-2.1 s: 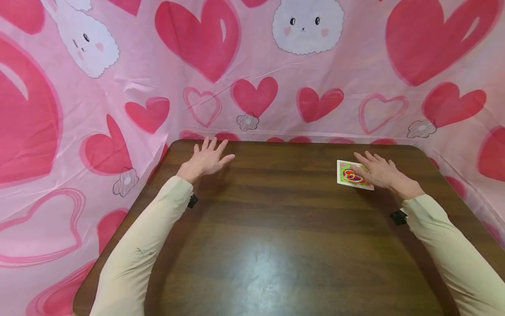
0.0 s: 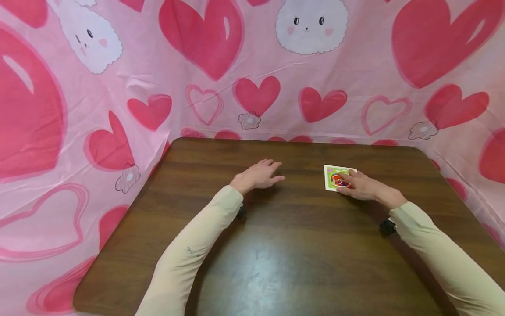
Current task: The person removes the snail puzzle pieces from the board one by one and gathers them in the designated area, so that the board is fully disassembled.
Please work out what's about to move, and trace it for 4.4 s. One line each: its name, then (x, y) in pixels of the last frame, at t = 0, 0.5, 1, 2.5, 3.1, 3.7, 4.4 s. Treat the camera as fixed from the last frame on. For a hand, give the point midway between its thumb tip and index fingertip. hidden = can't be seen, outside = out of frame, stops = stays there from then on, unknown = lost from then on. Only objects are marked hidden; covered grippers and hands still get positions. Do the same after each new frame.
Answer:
square snail puzzle board: (341, 179) (328, 181) (315, 182) (298, 187) stops
pink and green corner puzzle piece: (331, 170) (318, 172) (305, 174) (288, 179) (288, 179) (288, 179) hidden
green and white edge puzzle piece: (340, 171) (328, 173) (314, 174) (298, 179) stops
red and green puzzle piece: (333, 178) (320, 180) (307, 181) (290, 187) stops
left hand: (283, 171) (291, 174) (295, 178) (285, 188) stops
right hand: (341, 182) (327, 184) (313, 186) (310, 190) stops

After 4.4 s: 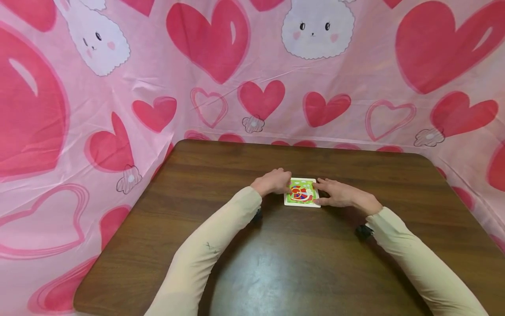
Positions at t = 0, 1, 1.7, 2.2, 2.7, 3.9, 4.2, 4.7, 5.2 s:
pink and green corner puzzle piece: hidden hidden (291, 184) hidden hidden (291, 177) (280, 176) (263, 175) (242, 176)
left hand: (291, 190) (291, 189) (291, 184) (292, 186) (296, 185) (291, 176) (281, 172) (264, 171) (243, 172)

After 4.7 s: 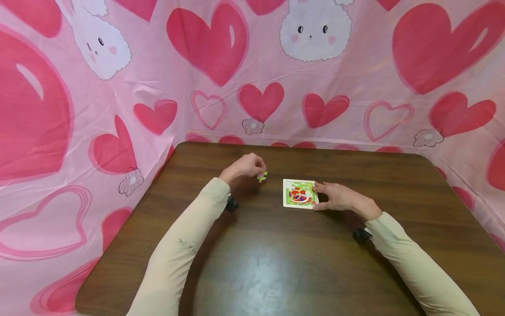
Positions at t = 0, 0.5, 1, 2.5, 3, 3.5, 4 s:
pink and green corner puzzle piece: (263, 176) (242, 177) (235, 179) stops
left hand: (263, 172) (243, 173) (235, 176) (276, 178) (290, 181) (297, 185) (297, 187)

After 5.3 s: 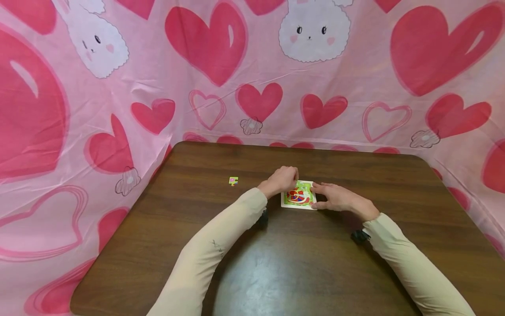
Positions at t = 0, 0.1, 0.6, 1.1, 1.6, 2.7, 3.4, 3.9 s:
green and white edge puzzle piece: (299, 185) (299, 185) (296, 180) (277, 178) (261, 179) (250, 181) stops
left hand: (296, 183) (297, 183) (294, 178) (276, 175) (257, 176) (245, 179) (260, 172) (278, 175)

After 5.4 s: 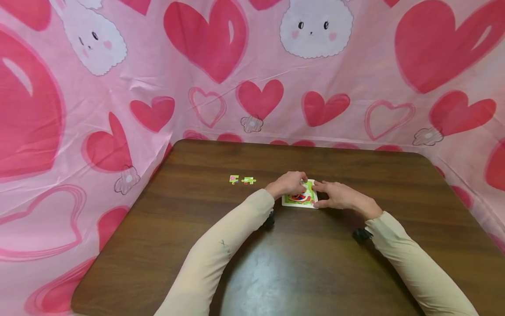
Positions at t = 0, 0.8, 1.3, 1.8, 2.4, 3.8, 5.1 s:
green corner puzzle piece: (309, 186) (309, 184) (309, 183) (294, 175) (272, 174) (263, 181) (262, 179)
left hand: (307, 186) (306, 184) (307, 178) (294, 171) (271, 171) (263, 173) (293, 187)

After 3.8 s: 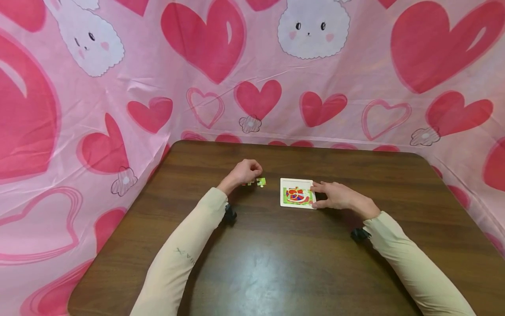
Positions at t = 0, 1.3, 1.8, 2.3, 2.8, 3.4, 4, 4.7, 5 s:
red and green puzzle piece: (289, 191) (289, 191) (289, 191) (289, 191) (290, 191) (291, 190) (291, 188) (291, 185) (282, 180)
left hand: (261, 173) (291, 187) (292, 191) (293, 192) (292, 187) (293, 189) (291, 192) (291, 188) (283, 182)

